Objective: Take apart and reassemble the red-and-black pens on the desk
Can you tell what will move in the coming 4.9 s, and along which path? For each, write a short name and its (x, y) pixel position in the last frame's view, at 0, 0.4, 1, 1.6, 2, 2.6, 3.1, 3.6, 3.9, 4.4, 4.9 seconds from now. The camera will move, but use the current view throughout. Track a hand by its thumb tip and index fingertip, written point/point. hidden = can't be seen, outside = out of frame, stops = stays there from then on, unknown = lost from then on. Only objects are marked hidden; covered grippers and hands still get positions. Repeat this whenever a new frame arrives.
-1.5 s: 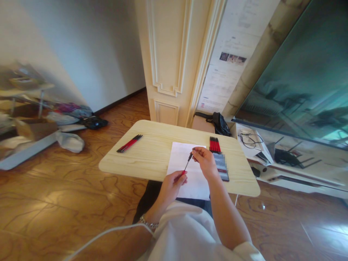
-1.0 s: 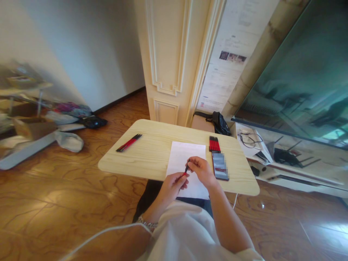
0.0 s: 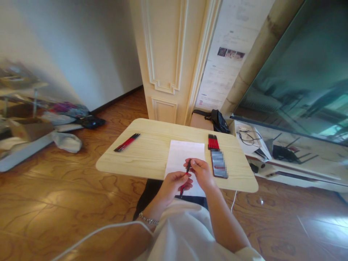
red-and-black pen: (185, 180) (185, 180) (183, 180) (183, 175) (182, 167) (187, 166) (204, 166) (203, 165) (202, 166) (201, 162) (201, 154)
black pen grip tip: (188, 167) (188, 167) (187, 171) (186, 170) (177, 156) (176, 169) (197, 174) (195, 172) (194, 172) (195, 164) (192, 151)
left hand: (188, 176)/(191, 176) (189, 176)/(191, 178) (189, 177)/(189, 178) (188, 176)/(189, 175) (184, 166)/(183, 164) (187, 167)/(187, 164) (184, 167)/(184, 166) (184, 168)/(183, 168) (183, 168)/(183, 168) (183, 168)/(183, 167) (186, 164)/(188, 163)
right hand: (193, 161)/(187, 161) (191, 162)/(186, 160) (189, 164)/(188, 166) (189, 163)/(187, 166) (191, 168)/(190, 163) (205, 159)/(202, 159) (213, 151)/(209, 152) (215, 151)/(208, 153) (212, 153)/(209, 155) (209, 149)/(206, 151) (201, 150)/(199, 152)

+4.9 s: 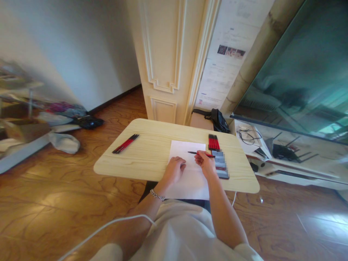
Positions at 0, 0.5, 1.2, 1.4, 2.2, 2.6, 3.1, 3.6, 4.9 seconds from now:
red-and-black pen: (202, 154) (199, 155) (199, 155) (200, 154) (210, 162) (206, 157) (194, 168) (201, 163) (219, 143)
black pen grip tip: (192, 152) (192, 155) (192, 155) (191, 156) (202, 169) (194, 160) (188, 158) (196, 151) hidden
left hand: (186, 165)/(188, 164) (185, 165)/(187, 164) (185, 165)/(186, 163) (184, 165)/(186, 164) (185, 167)/(186, 165) (198, 175)/(200, 170) (194, 166)/(196, 166) (201, 161)/(201, 162) (190, 163)/(190, 160)
right hand: (201, 151)/(199, 153) (192, 153)/(193, 155) (193, 155)/(192, 157) (196, 150)/(194, 155) (219, 150)/(211, 156) (217, 153)/(216, 152) (199, 176)/(198, 174) (203, 171)/(201, 167) (221, 145)/(222, 146)

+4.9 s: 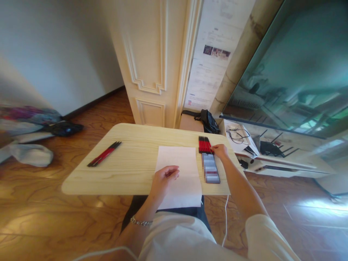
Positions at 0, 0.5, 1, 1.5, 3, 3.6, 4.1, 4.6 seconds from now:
red-and-black pen: (105, 154) (105, 154) (105, 154) (106, 155) (173, 175) (175, 175) (173, 183) (175, 185)
black pen grip tip: hidden hidden hidden hidden (175, 164) (175, 163) (175, 168) (176, 173)
left hand: (179, 172)/(178, 168) (138, 166)/(137, 164) (102, 159)/(102, 158) (108, 159)/(106, 160) (169, 181)/(168, 182) (168, 182)/(167, 184) (176, 178)/(180, 181) (179, 181)/(179, 190)
right hand: (211, 148)/(212, 148) (212, 145)/(213, 146) (185, 175)/(184, 170) (185, 176)/(184, 171) (184, 169)/(183, 167) (172, 164)/(179, 163) (178, 167)/(173, 168) (179, 166)/(175, 171)

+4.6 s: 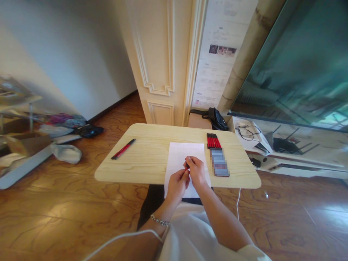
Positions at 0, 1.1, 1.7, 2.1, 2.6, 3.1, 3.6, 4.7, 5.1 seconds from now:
red-and-black pen: (185, 173) (186, 176) (185, 175) (185, 175) (185, 176) (185, 177) (182, 182) stops
black pen grip tip: (186, 164) (188, 163) (187, 161) (187, 160) (187, 162) (188, 162) (190, 153) (183, 158) (183, 158)
left hand: (189, 170)/(189, 179) (189, 172)/(192, 172) (190, 173)/(191, 171) (190, 173)/(191, 170) (190, 173)/(190, 168) (190, 173)/(190, 168) (186, 174)/(188, 170) (186, 174)/(187, 170) (184, 173)/(185, 170)
right hand: (189, 157)/(185, 163) (189, 157)/(187, 159) (189, 157)/(185, 158) (189, 157)/(185, 158) (187, 159)/(186, 159) (187, 160)/(186, 158) (191, 147)/(190, 148) (185, 158)/(185, 162) (188, 157)/(190, 160)

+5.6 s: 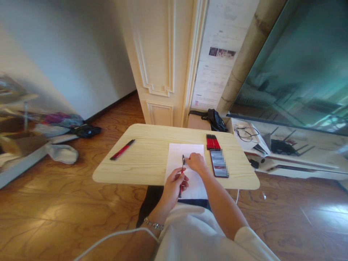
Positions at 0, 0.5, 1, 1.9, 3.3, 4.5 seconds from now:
red-and-black pen: (181, 182) (184, 183) (183, 184) (186, 184) (187, 183) (188, 176)
thin pen ink refill: (183, 165) (185, 168) (191, 160) stops
right hand: (186, 158)/(190, 160) (187, 166)/(186, 168) (190, 157)/(191, 161) (185, 168)/(185, 173) (193, 158)/(193, 159) (193, 169)/(191, 168)

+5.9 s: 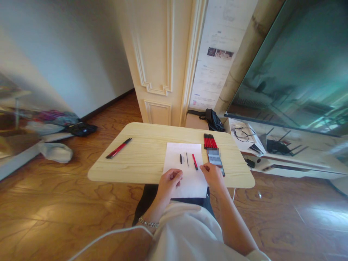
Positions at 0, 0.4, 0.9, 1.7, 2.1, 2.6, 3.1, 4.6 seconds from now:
red-and-black pen: (195, 162) (195, 162) (197, 159) (178, 171) (177, 171) (181, 173) stops
thin pen ink refill: (187, 159) (187, 159) (187, 159) (187, 159) (187, 159) (187, 159) (187, 159) (190, 153)
left hand: (183, 173)/(182, 173) (185, 175)/(185, 175) (185, 175)/(185, 174) (183, 173)/(183, 167) (182, 172)/(183, 167) (186, 174)/(188, 170) stops
right hand: (202, 166)/(202, 169) (196, 159)/(198, 161) (196, 156)/(198, 158) (193, 156)/(190, 155) (193, 156)/(191, 157) (191, 162)/(188, 161) (189, 167)/(185, 168) (192, 149)/(191, 148)

